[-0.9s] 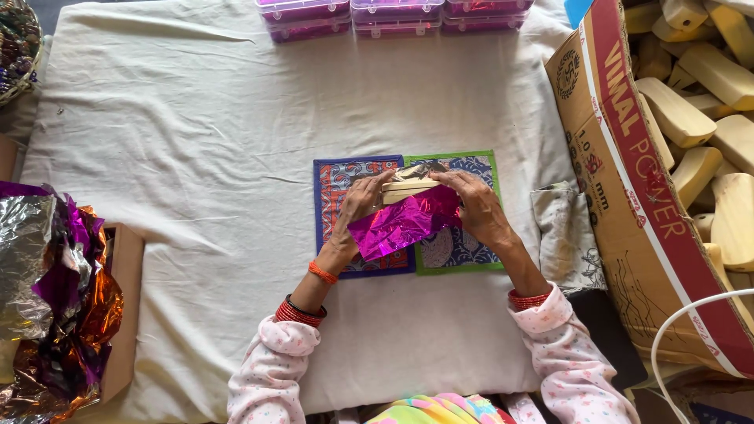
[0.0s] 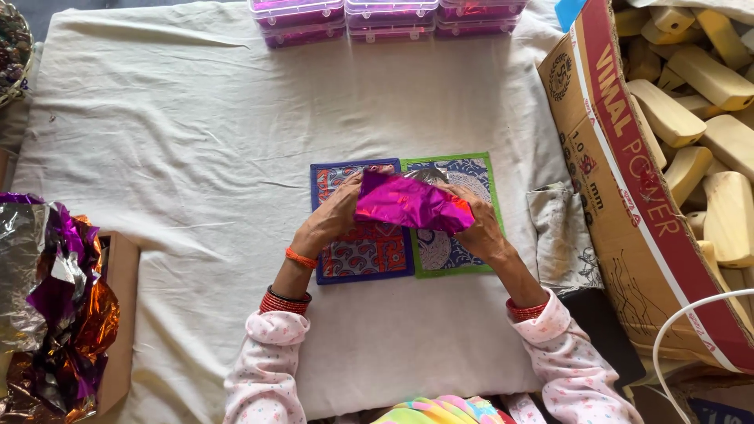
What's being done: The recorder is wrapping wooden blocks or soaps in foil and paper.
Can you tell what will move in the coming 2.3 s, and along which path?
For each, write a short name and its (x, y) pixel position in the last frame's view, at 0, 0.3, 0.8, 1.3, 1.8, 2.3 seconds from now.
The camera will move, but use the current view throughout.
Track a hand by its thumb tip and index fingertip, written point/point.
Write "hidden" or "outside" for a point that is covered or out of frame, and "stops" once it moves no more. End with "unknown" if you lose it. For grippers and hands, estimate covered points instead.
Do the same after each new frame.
magenta and silver foil sheet: (412, 201) (405, 223) (401, 226) (404, 248) (405, 244) (399, 222)
left hand: (359, 211)/(385, 181) (372, 223)/(401, 182) (388, 219)/(399, 190) (397, 223)/(402, 189) (392, 221)/(399, 179) (403, 222)/(396, 194)
right hand: (436, 216)/(433, 185) (435, 219)/(424, 192) (445, 218)/(424, 191) (448, 307)/(441, 298) (446, 306)/(431, 305) (430, 186)/(432, 166)

